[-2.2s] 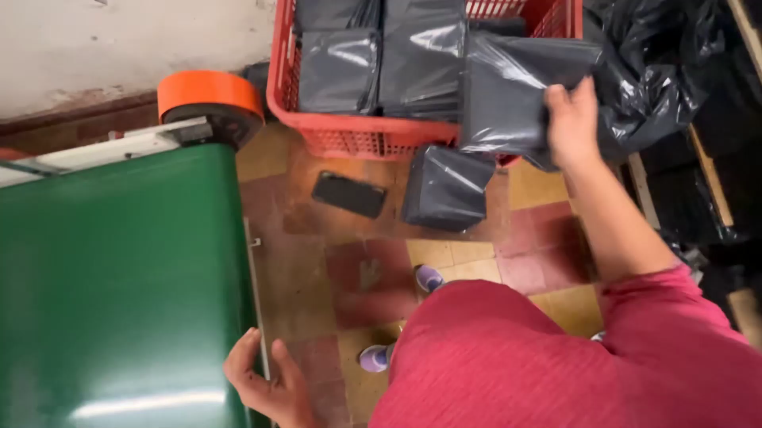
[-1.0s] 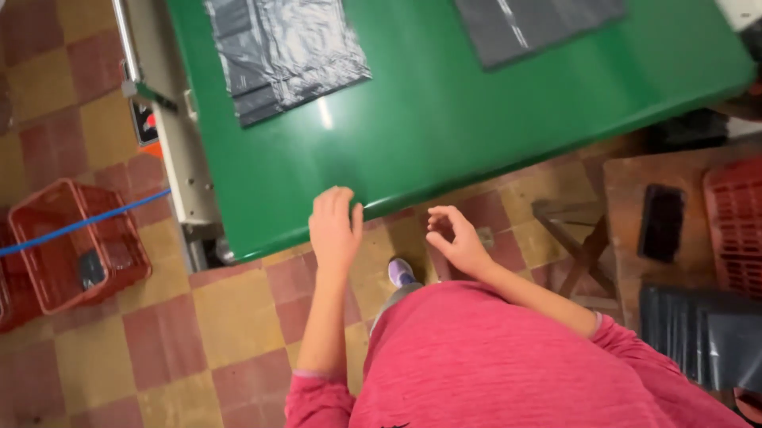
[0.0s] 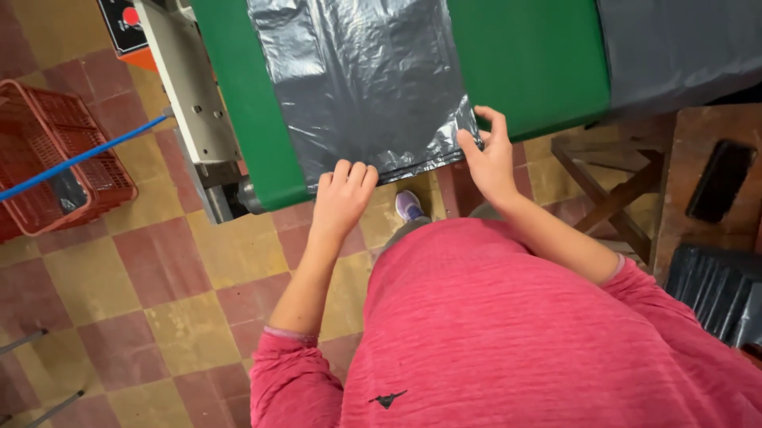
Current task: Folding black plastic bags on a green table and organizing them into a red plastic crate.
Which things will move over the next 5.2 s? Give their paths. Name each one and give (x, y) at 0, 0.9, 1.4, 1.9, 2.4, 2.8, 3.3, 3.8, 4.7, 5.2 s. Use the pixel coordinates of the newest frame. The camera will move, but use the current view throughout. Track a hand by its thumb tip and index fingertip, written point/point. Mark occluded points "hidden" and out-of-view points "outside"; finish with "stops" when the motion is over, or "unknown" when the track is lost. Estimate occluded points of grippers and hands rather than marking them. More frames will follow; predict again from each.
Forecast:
black plastic bag: (363, 83) outside outside outside (351, 25) (384, 55) (459, 48) (440, 15) outside outside
black plastic bag: (679, 50) (679, 50) (679, 50) (679, 50) (679, 50) (679, 50) (679, 50) (679, 50) outside outside
left hand: (367, 185)/(369, 174) (280, 31)/outside outside outside/(301, 10) (309, 106)/(267, 61) (331, 132)/(335, 122) (374, 21)/(404, 63) (485, 117)/(501, 55) outside outside
right hand: (462, 132)/(475, 109) outside outside outside (440, 70)/(430, 71) (427, 120)/(407, 88) (451, 129)/(446, 133) (574, 116)/(545, 116) outside outside

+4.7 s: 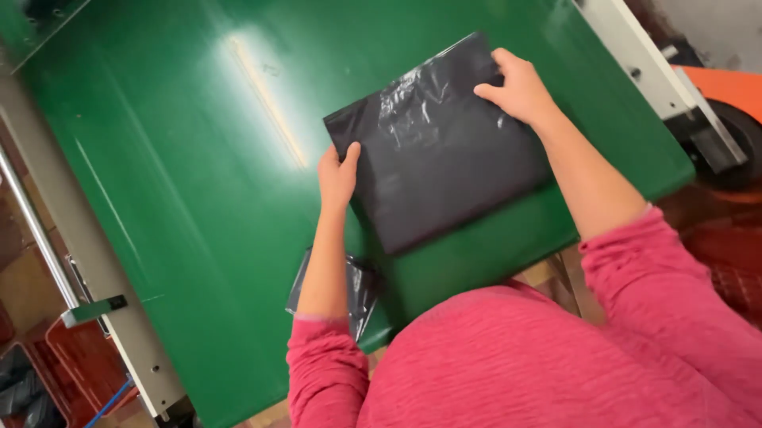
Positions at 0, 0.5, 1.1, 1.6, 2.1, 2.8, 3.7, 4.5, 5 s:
black plastic bag: (435, 143) (427, 147) (440, 193) (469, 214) (473, 226) (297, 334) outside outside (584, 415)
left hand: (357, 145)/(353, 144) (376, 157)/(353, 144) (377, 204)/(343, 193) (448, 191)/(450, 221) (463, 189)/(440, 186) (339, 260)/(320, 250) (451, 278)/(448, 261) (454, 391)/(462, 372) (418, 388)/(422, 370)
right hand: (479, 84)/(485, 56) (445, 80)/(443, 63) (495, 199)/(485, 190) (481, 250)/(471, 238) (520, 214)/(505, 205) (383, 272)/(394, 241) (459, 281)/(474, 257) outside outside

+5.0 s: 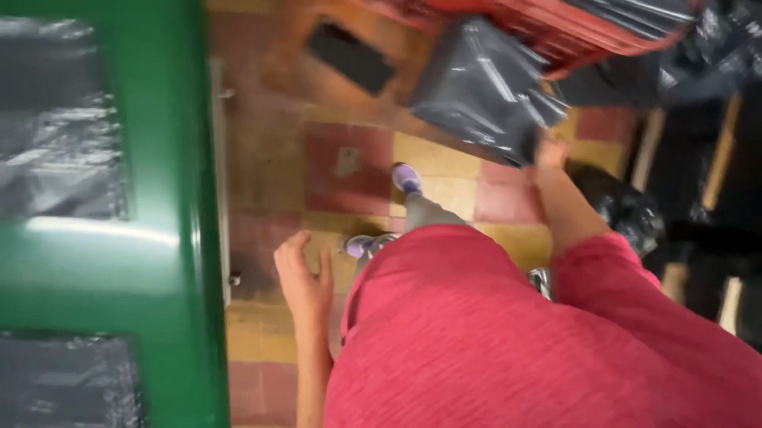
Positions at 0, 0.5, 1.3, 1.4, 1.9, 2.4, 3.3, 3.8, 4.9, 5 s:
black plastic bag: (518, 125) (541, 148) (541, 148) (541, 148) hidden hidden hidden hidden hidden hidden
black plastic bag: (65, 380) (77, 296) (134, 304) (122, 305) (49, 353) (61, 302) (66, 293) (119, 257) (173, 293) (173, 293)
black plastic bag: (60, 119) (60, 119) (60, 119) (60, 119) (60, 119) (60, 119) (60, 119) (60, 119) (57, 49) (63, 40)
left hand: (325, 245)/(307, 230) (281, 275)/(232, 276) (268, 284)/(264, 282) (273, 285)/(270, 283) (241, 389)/(225, 379) (21, 340)/(11, 342) (39, 393)/(61, 338) (188, 308)/(187, 310) (298, 151)/(292, 124) (295, 149)/(293, 121)
right hand: (548, 127)/(547, 131) (324, 176)/(322, 169) (271, 205)/(278, 207) (272, 215)/(271, 202) (264, 241)/(257, 237) outside (123, 239)/(105, 245) (194, 300)/(171, 310) (357, 88)/(348, 86) (383, 91)/(360, 75)

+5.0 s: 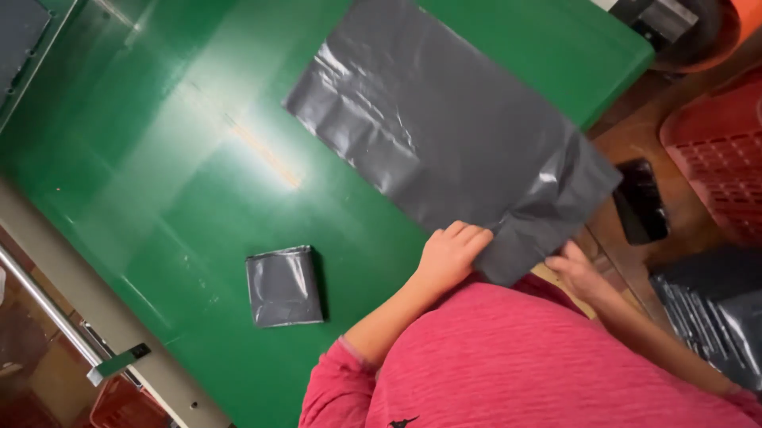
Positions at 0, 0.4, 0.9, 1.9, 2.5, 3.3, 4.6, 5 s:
black plastic bag: (450, 137) (430, 130) (421, 122) (438, 139) (424, 168) (226, 298) outside outside
left hand: (472, 255)/(487, 237) (355, 163)/(357, 162) (344, 130)/(319, 127) (427, 216)/(416, 213) (405, 155)/(389, 152) (263, 254)/(233, 254) (584, 404)/(587, 385) (535, 391)/(530, 371)
right hand: (555, 255)/(537, 229) (499, 83)/(498, 64) (409, 50)/(396, 18) (444, 215)/(425, 195) (479, 176)/(479, 175) (300, 255)/(301, 233) (693, 382)/(705, 374) (635, 407)/(633, 408)

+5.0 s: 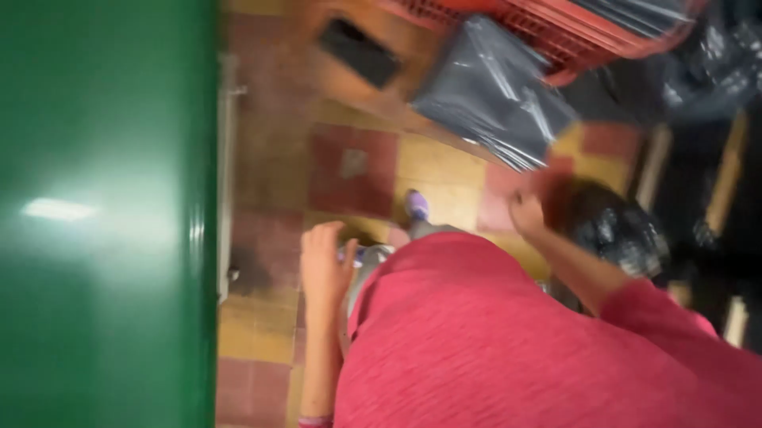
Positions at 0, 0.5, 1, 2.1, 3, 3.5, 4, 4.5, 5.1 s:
black plastic bag: hidden outside (132, 266) (86, 269) (69, 199) (27, 205) (50, 211) (110, 199) (112, 223)
left hand: (356, 238)/(342, 223) (231, 288)/(202, 288) (185, 292)/(174, 285) (215, 350)/(201, 336) outside outside (81, 286)/(36, 288) (132, 282)/(127, 272) (76, 233)/(25, 245)
right hand: (511, 194)/(513, 194) (278, 257)/(252, 240) (279, 186)/(286, 186) (253, 217)/(242, 206) outside (16, 169)/outside (88, 190)/(73, 195) (163, 271)/(130, 271) (264, 169)/(270, 183)

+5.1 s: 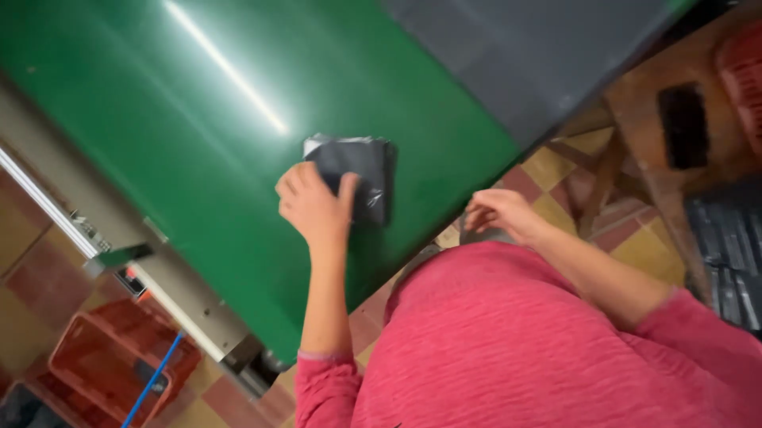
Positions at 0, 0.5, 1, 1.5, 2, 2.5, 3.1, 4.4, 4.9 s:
black plastic bag: (351, 178) (305, 219) (305, 219) (305, 219) (305, 219) (305, 219) (305, 219) hidden hidden
black plastic bag: (536, 53) (496, 44) outside outside (447, 3) (459, 48) (410, 85) (261, 202) (717, 196)
left hand: (358, 175)/(322, 166) (514, 162)/(528, 142) (346, 50)/(341, 47) (403, 48)/(387, 43) (420, 118)/(374, 94) (418, 56)/(425, 93) (395, 92)/(386, 90) (293, 185)/(285, 172) (399, 195)/(391, 169)
right hand: (480, 194)/(471, 206) (578, 171)/(570, 142) outside outside (511, 52)/(500, 41) (485, 111)/(477, 103) (457, 87)/(457, 52) (310, 187)/(316, 132) (690, 202)/(696, 206)

